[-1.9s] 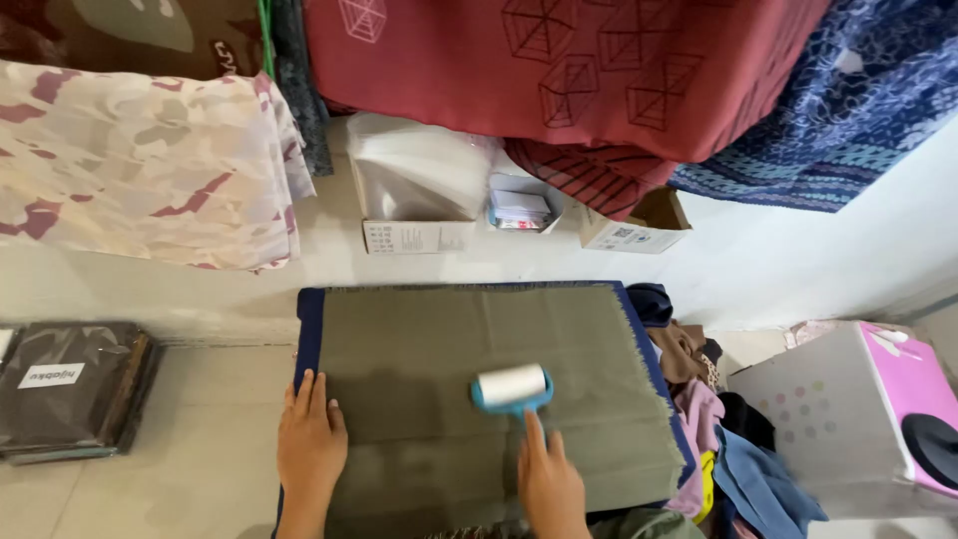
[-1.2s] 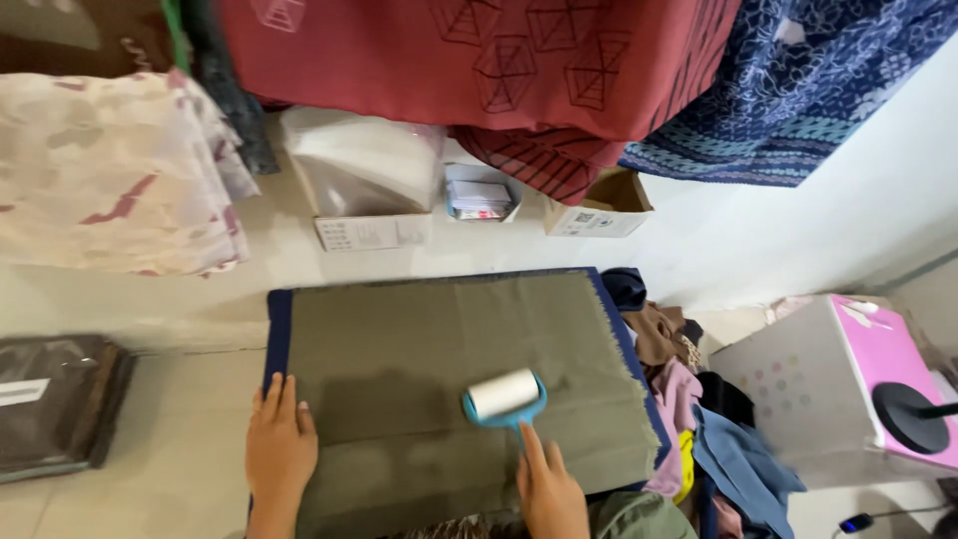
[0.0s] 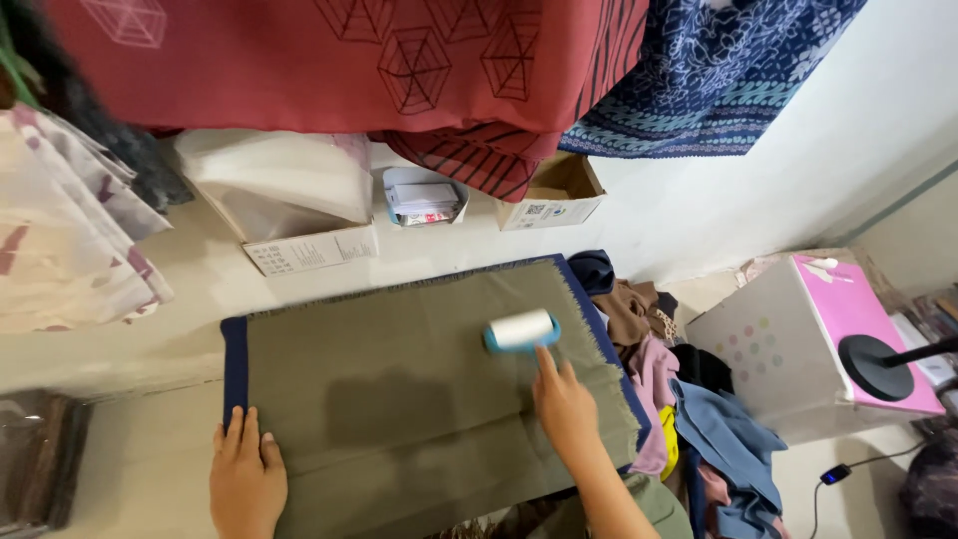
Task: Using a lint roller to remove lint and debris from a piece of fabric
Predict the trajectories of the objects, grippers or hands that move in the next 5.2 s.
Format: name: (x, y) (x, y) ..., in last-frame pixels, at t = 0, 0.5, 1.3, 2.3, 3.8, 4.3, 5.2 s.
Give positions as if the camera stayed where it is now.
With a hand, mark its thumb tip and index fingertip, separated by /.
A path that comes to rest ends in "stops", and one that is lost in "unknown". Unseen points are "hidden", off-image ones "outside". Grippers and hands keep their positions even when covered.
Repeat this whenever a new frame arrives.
teal lint roller: (524, 335) (536, 330) (548, 284) (579, 195) (575, 207) (575, 207) (553, 199)
olive green fabric: (427, 400) (427, 400) (427, 400) (427, 400) (445, 470) (460, 493) (439, 451)
left hand: (266, 438)/(252, 410) (261, 439)/(248, 410) (259, 440)/(247, 411) (267, 409)/(253, 386) outside outside (336, 480)/(311, 452)
right hand: (536, 379)/(539, 348) (554, 375)/(552, 343) (562, 316)/(561, 291) (594, 232)/(597, 196) (671, 477)/(672, 451) outside (560, 220)/(572, 208)

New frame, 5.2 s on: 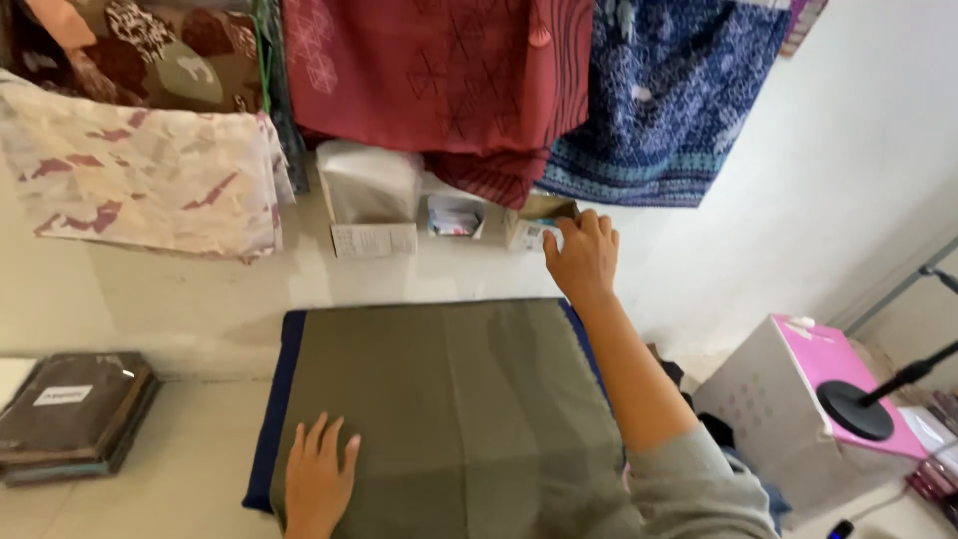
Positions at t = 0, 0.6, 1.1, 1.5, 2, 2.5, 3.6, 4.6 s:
teal lint roller: (548, 223) (489, 340) (377, 429) (614, 418) (427, 373) (563, 447) (597, 399) (630, 442)
left hand: (356, 442)/(339, 420) (298, 444)/(296, 426) (294, 452)/(292, 432) (290, 451)/(288, 433) (335, 410)/(318, 384) (334, 418)/(319, 386) (333, 416)/(316, 391) (330, 414)/(310, 388)
right hand: (550, 232)/(560, 226) (549, 373)/(535, 339) (426, 423)/(399, 410) (673, 420)/(639, 403) (471, 381)/(451, 359) (593, 497)/(592, 454) (611, 444)/(613, 412) (656, 487)/(656, 450)

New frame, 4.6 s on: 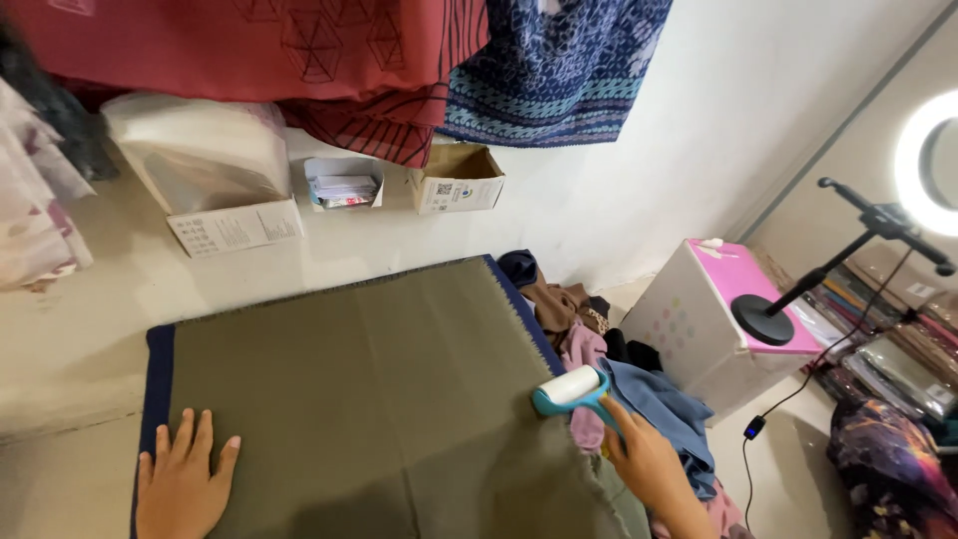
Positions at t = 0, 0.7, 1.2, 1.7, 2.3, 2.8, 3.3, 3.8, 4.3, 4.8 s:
teal lint roller: (575, 394) (484, 180) stops
olive green fabric: (374, 419) (374, 419) (398, 468) (405, 480) (391, 411) (381, 375) (369, 366) (374, 368) (378, 404) (391, 444)
left hand: (237, 439)/(205, 413) outside/(137, 531) outside outside (101, 329)/(107, 334) (200, 335)/(191, 338) (291, 307)/(286, 286) (246, 337)/(218, 312) (186, 440)/(149, 420) (241, 477)/(215, 449)
right hand: (605, 434)/(601, 397) (538, 197)/(535, 187) (573, 393)/(570, 395) (562, 419)/(567, 424) (552, 243)/(554, 250) (494, 269)/(498, 269) (400, 300)/(396, 277) (455, 295)/(462, 267) (545, 335)/(560, 310) (552, 401)/(574, 386)

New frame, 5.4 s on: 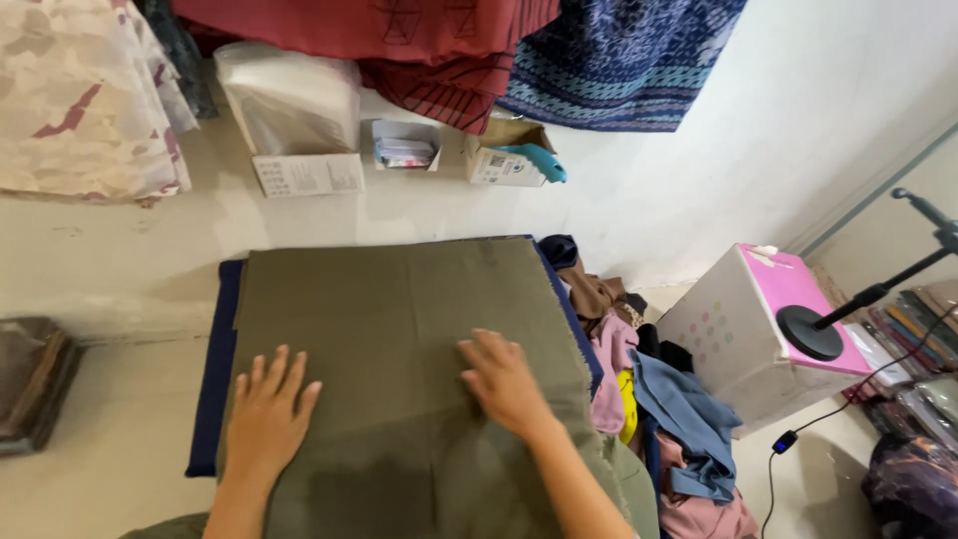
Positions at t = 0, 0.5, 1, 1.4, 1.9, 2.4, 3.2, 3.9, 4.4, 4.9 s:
teal lint roller: (536, 159) (536, 159) (526, 146) (391, 397) (269, 315) (393, 383) (397, 328) (399, 287) (469, 351) (448, 285)
left hand: (316, 390)/(302, 355) (309, 397)/(295, 362) (248, 388)/(253, 367) (214, 392)/(224, 366) (211, 397)/(218, 372) (315, 368)/(305, 340) (322, 383)/(306, 355) (317, 390)/(301, 360) stops
right hand: (468, 374)/(463, 345) (558, 318)/(572, 326) (553, 161)/(554, 151) (441, 429)/(432, 396) (297, 341)/(288, 311) (415, 439)/(414, 395) unknown

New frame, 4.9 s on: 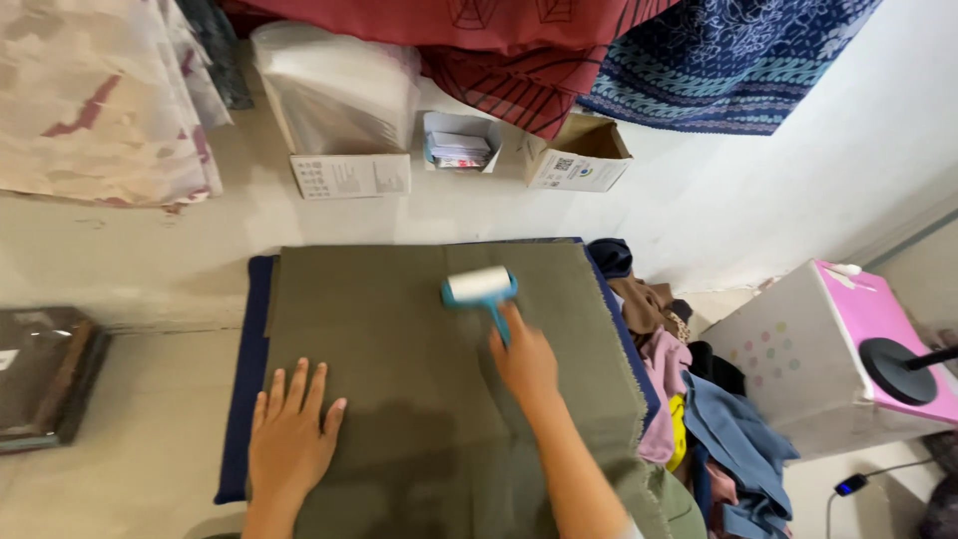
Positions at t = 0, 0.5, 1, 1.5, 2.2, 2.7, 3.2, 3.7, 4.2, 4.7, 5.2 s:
teal lint roller: (482, 290) (548, 341) (533, 286) (593, 349) (612, 349) (468, 392) (520, 402) (664, 392) (602, 145) (596, 163) (596, 163)
olive green fabric: (446, 389) (446, 389) (446, 389) (446, 389) (446, 389) (446, 389) (446, 389) (446, 389) (446, 389) (454, 417) (455, 449)
left hand: (341, 404)/(321, 365) (341, 403)/(321, 363) (336, 407)/(316, 366) (337, 404)/(317, 365) (332, 397)/(312, 363) (316, 396)/(310, 368) (321, 399)/(306, 369) (321, 392)/(305, 361) (320, 383)/(304, 355) (247, 442)/(251, 441) (257, 487)/(244, 502)
right hand: (495, 336)/(500, 307) (564, 395)/(568, 365) (549, 331)/(553, 305) (609, 403)/(618, 373) (631, 404)/(637, 373) (528, 419)/(511, 390) (571, 409)/(551, 384) (709, 388)/(691, 361) (640, 181)/(643, 153) (642, 375)/(636, 379) (618, 417)/(618, 414)

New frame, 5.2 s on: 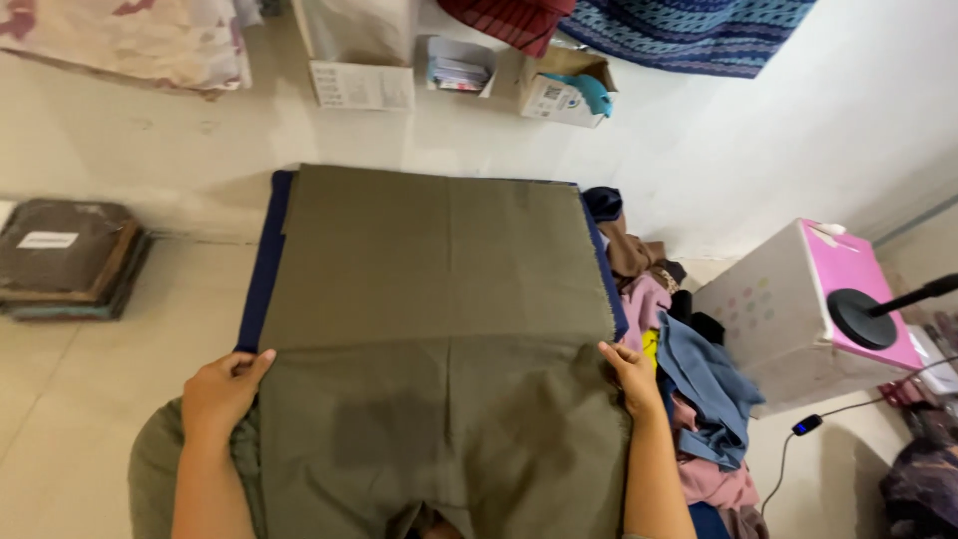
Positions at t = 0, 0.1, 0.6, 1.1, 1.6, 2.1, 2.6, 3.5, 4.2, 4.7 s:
olive green fabric: (446, 344) (445, 346) (444, 329) (438, 197) (440, 182) (449, 172) (448, 194) (439, 250) (429, 276) (431, 274)
left hand: (275, 350)/(263, 367) (275, 352)/(262, 360) (256, 303)/(255, 312) (283, 147)/(275, 145) (308, 185)/(298, 171) (415, 200)/(413, 183) (431, 234)/(424, 205) (269, 328)/(253, 338) (241, 289)/(244, 299) (245, 307)/(253, 318)
right hand: (601, 344)/(602, 344) (596, 346)/(601, 345) (641, 306)/(641, 302) (611, 165)/(615, 166) (577, 202)/(587, 197) (471, 212)/(475, 187) (454, 247)/(455, 217) (600, 328)/(605, 325) (621, 297)/(623, 307) (610, 304)/(611, 309)

